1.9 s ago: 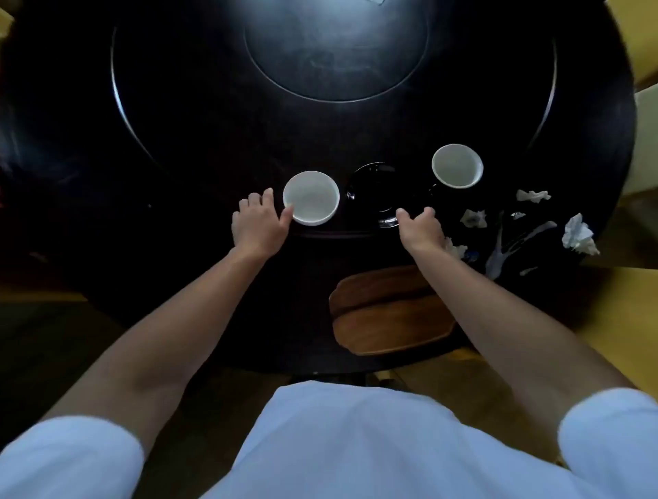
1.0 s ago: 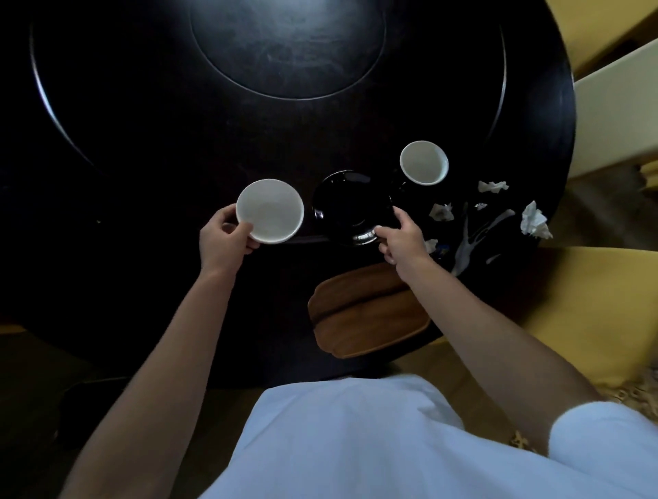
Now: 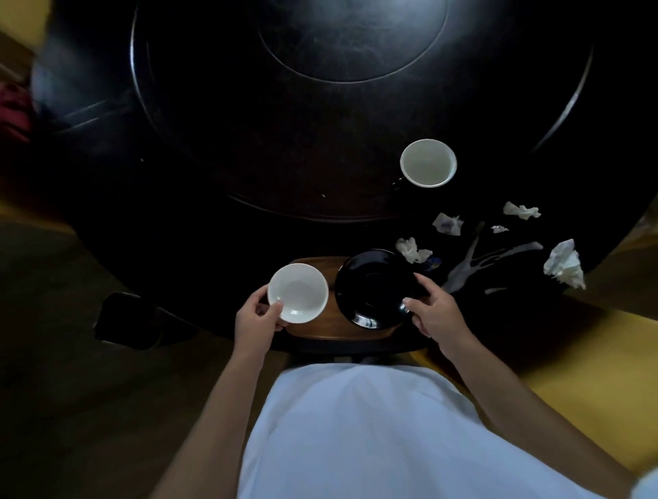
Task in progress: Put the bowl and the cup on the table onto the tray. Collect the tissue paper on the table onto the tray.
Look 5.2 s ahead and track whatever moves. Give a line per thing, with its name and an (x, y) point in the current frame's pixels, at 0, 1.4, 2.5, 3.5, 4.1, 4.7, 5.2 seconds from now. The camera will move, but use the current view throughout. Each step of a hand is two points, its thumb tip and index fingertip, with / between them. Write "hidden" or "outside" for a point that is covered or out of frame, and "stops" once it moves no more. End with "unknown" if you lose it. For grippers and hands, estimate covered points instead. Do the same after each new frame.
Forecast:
black cup with white interior: (428, 167) (428, 167) (428, 167) (434, 164) (385, 265) (368, 287) (367, 289)
left hand: (278, 303)/(268, 286) (280, 295)/(272, 279) (301, 188)/(290, 168) (339, 185)/(333, 157) (345, 185)/(335, 158) (355, 185)/(344, 158) (357, 185)/(346, 159)
right hand: (406, 302)/(412, 274) (406, 294)/(411, 269) (400, 193)/(410, 191) (418, 187)/(408, 192) (379, 296)/(372, 303) (360, 322)/(357, 326) (363, 324)/(365, 328)

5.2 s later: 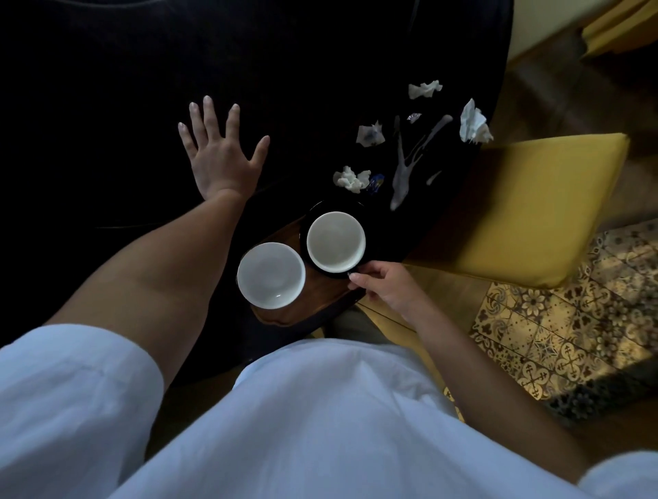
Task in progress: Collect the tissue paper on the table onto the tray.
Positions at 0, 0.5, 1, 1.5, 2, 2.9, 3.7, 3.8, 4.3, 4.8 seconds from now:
large crumpled white tissue: (474, 123) (474, 123) (471, 122) (461, 126) (461, 128) (462, 128) (459, 129) (458, 129) (460, 129) (440, 113)
small crumpled white tissue: (352, 180) (352, 180) (357, 177) (351, 183) (348, 180) (357, 190) (376, 143) (374, 143) (368, 147) (366, 153)
blue wrapper: (376, 183) (376, 183) (376, 183) (376, 183) (376, 183) (376, 186) hidden hidden hidden (384, 145)
left hand: (266, 138)/(230, 109) (257, 116)/(234, 101) (370, 170)/(363, 145) (358, 174)/(354, 150) (359, 173)/(359, 155) (370, 190)/(359, 166) (382, 145)/(387, 125) (382, 143)/(386, 127) (374, 146)/(378, 133) (378, 151)/(379, 136)
right hand: (353, 278)/(354, 279) (406, 223)/(399, 226) (483, 128)/(481, 109) (469, 127)/(468, 117) (469, 124)/(470, 121) (470, 121)/(470, 119) (469, 123)/(468, 122) (469, 123)/(467, 121) (468, 121)/(466, 110) (453, 81)/(451, 91)

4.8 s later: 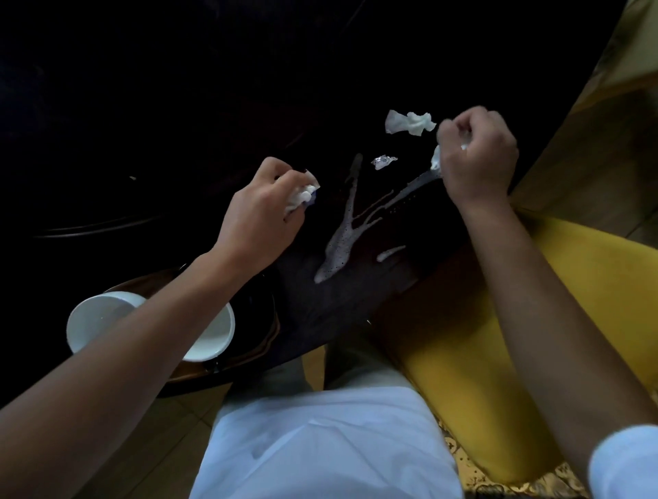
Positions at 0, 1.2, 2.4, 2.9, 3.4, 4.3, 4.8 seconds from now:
large crumpled white tissue: (440, 157) (410, 204) (339, 334) outside outside (186, 460) (173, 418)
small crumpled white tissue: (300, 197) (238, 218) (10, 316) outside outside (77, 432) (88, 405)
damp grayish tissue: (311, 180) (261, 193) (35, 277) outside outside (91, 422) (100, 400)
narrow twisted white tissue: (410, 122) (382, 164) (297, 234) (26, 473) (146, 487) (163, 400) (161, 365)
blue wrapper: (311, 199) (262, 216) (39, 316) outside outside (95, 434) (104, 411)
left hand: (300, 205)/(307, 183) (256, 224)/(256, 198) (55, 316)/(20, 276) outside outside (99, 437)/(83, 413) (99, 416)/(93, 390)
right hand: (451, 122)/(452, 134) (384, 161)/(388, 146) (283, 258)/(298, 241) outside outside (148, 423)/(156, 410) (157, 385)/(157, 366)

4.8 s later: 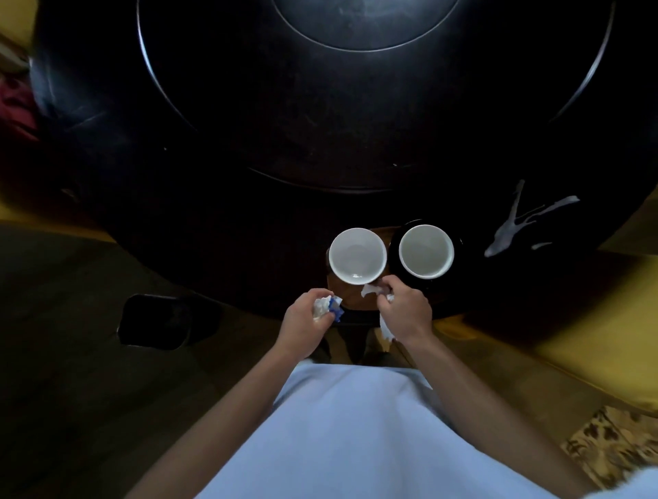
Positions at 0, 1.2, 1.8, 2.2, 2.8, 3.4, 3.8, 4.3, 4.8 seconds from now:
large crumpled white tissue: (387, 324) (441, 339) (455, 343) (459, 338) (506, 248) (579, 217) (600, 175) (564, 199) (571, 199)
small crumpled white tissue: (322, 306) (343, 289) (351, 292) (354, 297) stops
damp grayish tissue: (336, 300) hidden hidden (342, 288) (342, 288) hidden hidden hidden hidden
blue wrapper: (336, 310) (358, 291) (368, 288) (368, 288) (368, 288) (368, 288) (368, 288) hidden hidden
left hand: (332, 313)/(330, 294) (355, 292)/(335, 280) (350, 296)/(337, 285) (353, 296)/(334, 284) (426, 147)/(422, 120) (446, 147)/(440, 116) stops
right hand: (382, 295)/(379, 284) (429, 307)/(430, 297) (445, 312)/(444, 305) (445, 302)/(447, 298) (518, 239)/(518, 227) (596, 208)/(585, 197) (600, 173)/(596, 165) (574, 188)/(579, 191) (572, 200)/(573, 201)

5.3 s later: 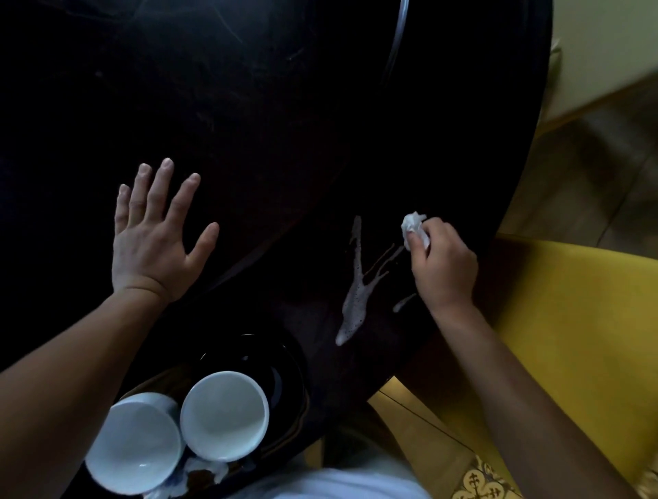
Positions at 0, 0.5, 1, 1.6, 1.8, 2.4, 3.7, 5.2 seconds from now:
large crumpled white tissue: (414, 229) (388, 251) (363, 193) (385, 209) (379, 245) (352, 199) (450, 235) (366, 246)
left hand: (212, 223)/(188, 174) (211, 223)/(187, 173) (214, 221)/(190, 172) (206, 226)/(183, 177) (203, 229)/(181, 177) (213, 222)/(189, 172) (220, 215)/(195, 167) (225, 211)/(199, 164)
right hand: (416, 232)/(423, 237) (394, 260)/(394, 258) (374, 200)/(369, 195) (397, 220)/(396, 212) (388, 250)/(389, 249) (363, 206)/(360, 204) (466, 244)/(466, 245) (369, 260)/(371, 258)

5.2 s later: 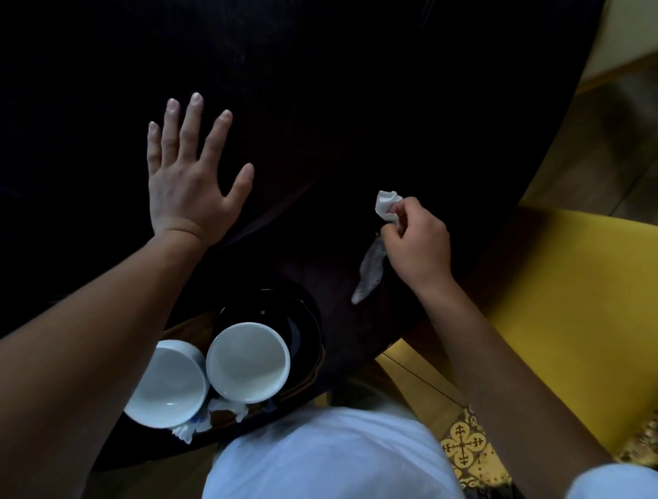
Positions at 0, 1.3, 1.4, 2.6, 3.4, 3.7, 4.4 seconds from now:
large crumpled white tissue: (389, 207) (383, 303) (370, 312) (373, 295) (388, 283) (372, 220) (369, 233)
right hand: (390, 222)/(392, 220) (393, 304)/(395, 302) (377, 318)/(387, 316) (382, 293)/(398, 298) (399, 278)/(413, 288) (384, 213)/(399, 219) (375, 228)/(384, 226)

